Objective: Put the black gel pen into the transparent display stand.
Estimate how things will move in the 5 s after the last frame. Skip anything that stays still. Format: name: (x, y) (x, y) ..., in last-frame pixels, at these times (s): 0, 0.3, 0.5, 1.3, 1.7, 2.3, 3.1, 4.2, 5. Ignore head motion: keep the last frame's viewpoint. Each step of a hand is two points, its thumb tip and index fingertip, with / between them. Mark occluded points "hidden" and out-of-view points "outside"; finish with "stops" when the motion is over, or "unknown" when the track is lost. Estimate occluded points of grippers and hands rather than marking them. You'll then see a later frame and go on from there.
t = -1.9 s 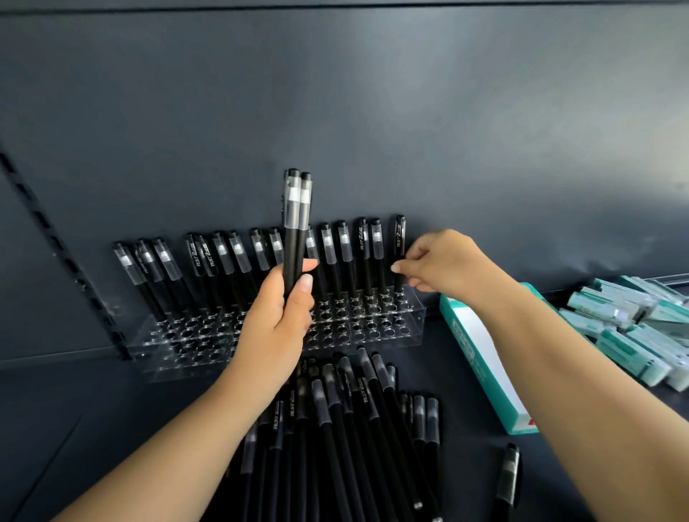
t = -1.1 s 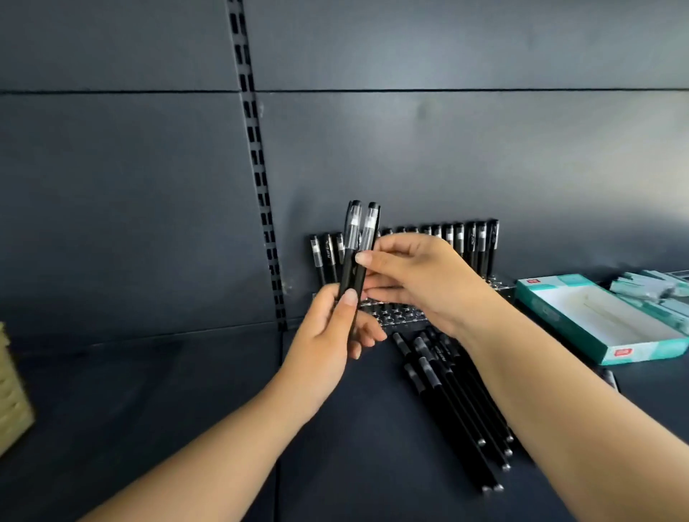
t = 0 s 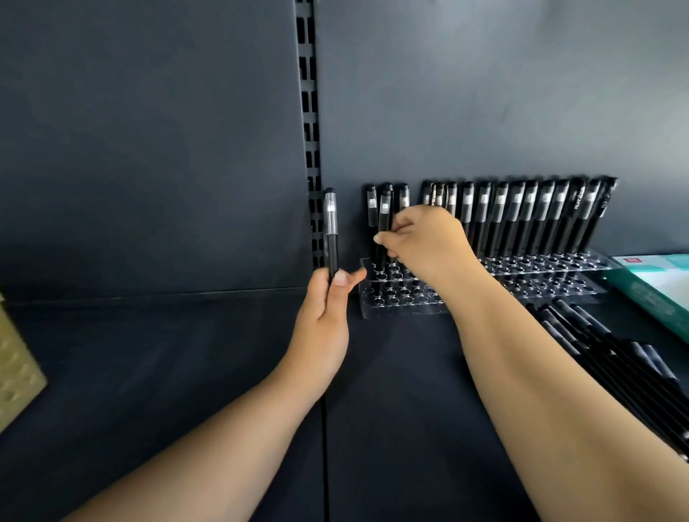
black gel pen: (333, 242) (323, 236) (319, 231) (422, 194) (401, 231) (391, 234) stops
black gel pen: hidden hidden hidden hidden hidden hidden hidden (510, 318) (512, 376)
black gel pen: hidden hidden hidden hidden hidden hidden hidden (436, 391) (461, 355)
black gel pen: hidden hidden hidden hidden hidden hidden hidden (413, 395) (437, 351)
left hand: (342, 268)/(357, 286) (327, 263)/(351, 275) (325, 261)/(348, 266) (396, 301)/(385, 260) (401, 305)/(382, 255) (396, 303)/(380, 259) (529, 395)/(432, 365) (477, 350)/(476, 354) (467, 375)/(478, 364)
right hand: (376, 230)/(388, 241) (372, 237)/(379, 247) (373, 236)/(387, 250) (424, 156)/(432, 182) (395, 207)/(410, 222) (400, 226)/(403, 233) (542, 347)/(530, 318) (527, 266)/(508, 284) (482, 333)/(490, 316)

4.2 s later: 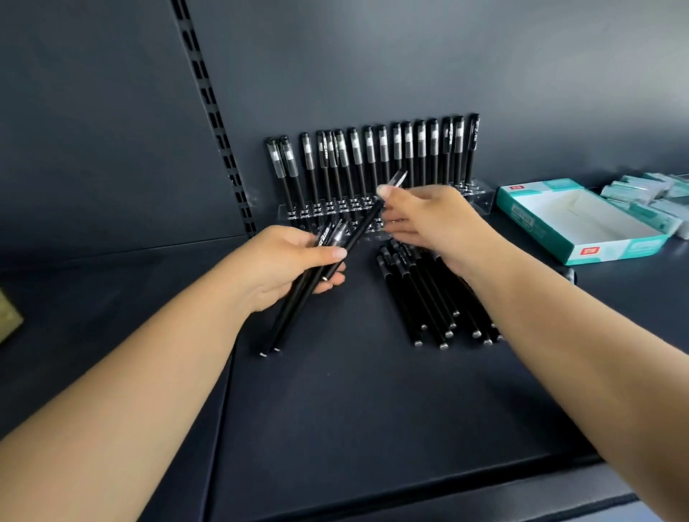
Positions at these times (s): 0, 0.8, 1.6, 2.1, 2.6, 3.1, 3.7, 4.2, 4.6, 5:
black gel pen: (364, 226) (336, 253) (322, 154) (312, 172) (309, 178) stops
black gel pen: (309, 284) (326, 256) (262, 211) (252, 197) (265, 201) (288, 203) (335, 145) (328, 174) stops
black gel pen: (295, 291) (308, 257) (247, 205) (242, 204) (243, 200) (257, 203) (266, 207) (274, 211) (270, 203) (284, 196)
left hand: (344, 254)/(342, 257) (336, 273)/(342, 263) (272, 209)/(283, 208) (265, 211)/(278, 205) (261, 200)/(261, 228) (269, 210)/(284, 207) (278, 220)/(273, 200) (291, 224)/(286, 217) (286, 218)/(286, 207) (308, 216)/(302, 200)
right hand: (374, 185)/(377, 206) (332, 234)/(322, 215) (318, 130)/(320, 128) (301, 159)/(317, 170) (299, 166)/(317, 167) (291, 181)/(284, 184) (339, 126)/(339, 132) (323, 169)/(327, 169) (322, 129)/(328, 134) (280, 180)/(287, 188)

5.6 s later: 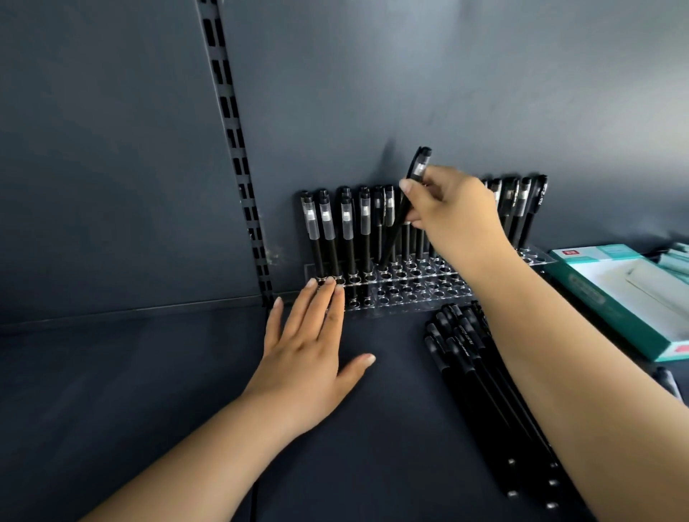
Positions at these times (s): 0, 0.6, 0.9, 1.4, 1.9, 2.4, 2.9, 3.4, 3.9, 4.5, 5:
black gel pen: (403, 210) (383, 239) (386, 232) stops
black gel pen: hidden hidden hidden hidden (455, 356) (444, 393) (474, 290) (429, 201) (417, 215) (397, 234) (412, 236)
black gel pen: hidden hidden hidden hidden (565, 469) hidden (378, 352) (380, 272) (359, 274) (366, 266) (382, 265)
black gel pen: hidden hidden hidden hidden (379, 397) (371, 380) (317, 313) (338, 283) (330, 282) (329, 280) (336, 276)
left hand: (369, 359)/(336, 274) (383, 345)/(341, 276) (426, 362)/(388, 317) (470, 373)/(395, 352) (441, 340)/(439, 354) (421, 360)/(426, 344) (340, 294)/(345, 308) (350, 275)/(369, 282) (342, 270)/(343, 282) (344, 271)/(349, 292) (349, 271)/(363, 290)
right hand: (403, 173)/(409, 191) (375, 219)/(400, 236) (448, 297)/(447, 296) (486, 347)/(482, 294) (485, 312)/(479, 280) (414, 328)/(439, 371) (449, 232)/(458, 247) (427, 164)/(431, 184) (413, 188)/(416, 169) (397, 213)/(395, 203) (342, 242)/(355, 253)

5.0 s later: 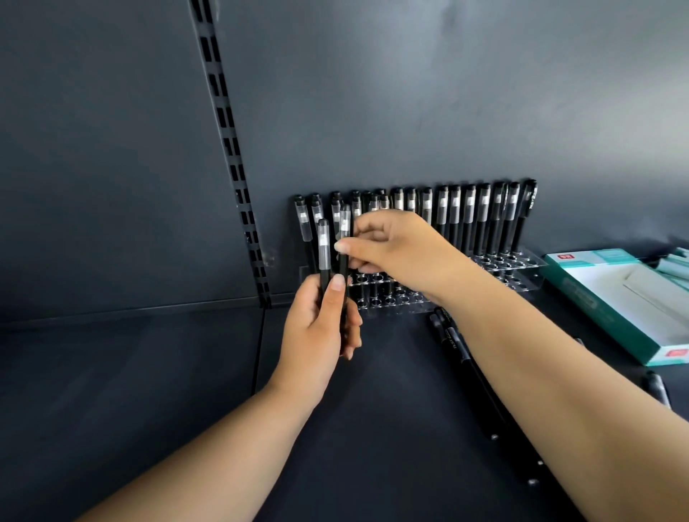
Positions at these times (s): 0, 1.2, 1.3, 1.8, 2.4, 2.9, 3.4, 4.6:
black gel pen: (343, 264) (402, 237) stops
black gel pen: (325, 278) (346, 279) (343, 279) (358, 282) (389, 256) (438, 206) (416, 236) (421, 233)
left hand: (337, 273)/(351, 291) (352, 290)/(358, 271) (353, 286)/(355, 269) (365, 289)/(365, 284) (385, 284)/(390, 273) (382, 305)/(370, 262) (379, 305)/(369, 263) (476, 360)/(403, 346)
right hand: (331, 245)/(343, 255) (391, 220)/(409, 233) (390, 222)/(409, 238) (352, 211)/(361, 234) (372, 212)/(378, 218) (437, 161)/(448, 175) (400, 208)/(422, 219) (493, 327)/(498, 282)

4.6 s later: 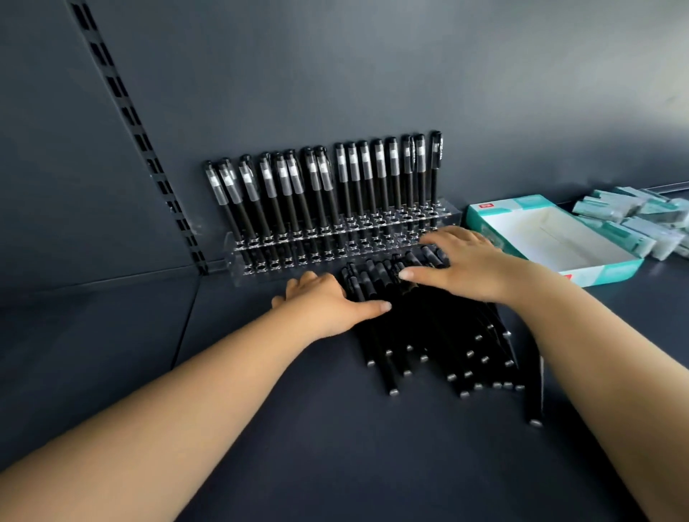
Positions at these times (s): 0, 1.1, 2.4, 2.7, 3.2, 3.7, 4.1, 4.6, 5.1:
black gel pen: hidden (300, 246) (374, 147) (365, 145) (358, 163) (347, 189) stops
black gel pen: hidden (291, 275) (321, 225) (305, 210) (312, 212) (303, 221) (309, 219) (345, 173) (373, 159)
black gel pen: hidden (278, 296) (304, 233) (296, 219) (303, 221) (295, 232) (300, 227) (300, 223) (319, 230)
left hand: (388, 303)/(333, 299) (307, 277)/(314, 259) (327, 239)/(337, 225) (311, 220)/(324, 213) (307, 229)/(317, 231) (304, 227)/(314, 220) (312, 223)/(312, 220) (306, 225)/(313, 226) (324, 239)/(316, 242)
right hand: (398, 270)/(414, 232) (298, 212)/(291, 205) (373, 99)/(382, 96) (352, 105)/(361, 102) (343, 129)/(365, 125) (324, 185)/(353, 200) (317, 137)/(332, 159) (336, 126)/(339, 142) (364, 121)/(389, 143)

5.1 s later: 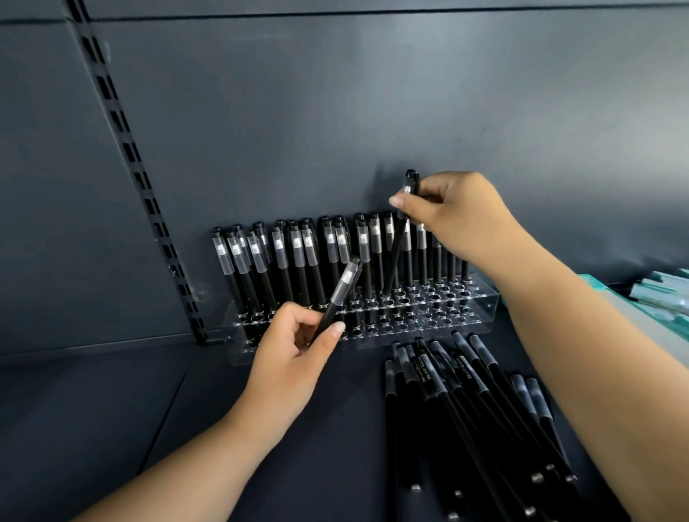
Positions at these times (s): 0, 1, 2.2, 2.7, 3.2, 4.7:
black gel pen: (398, 232) (387, 259) stops
black gel pen: (332, 310) (326, 295) (411, 227) (410, 229) (397, 259) (398, 262)
left hand: (337, 321)/(327, 324) (324, 313)/(328, 305) (370, 382)/(348, 288) (369, 376)/(348, 288) (371, 380)/(349, 289) (418, 402)/(354, 366)
right hand: (390, 193)/(417, 219) (380, 229)/(398, 248) (404, 187)/(411, 201) (402, 190)/(408, 204) (385, 242)/(399, 257) (429, 379)/(429, 335)

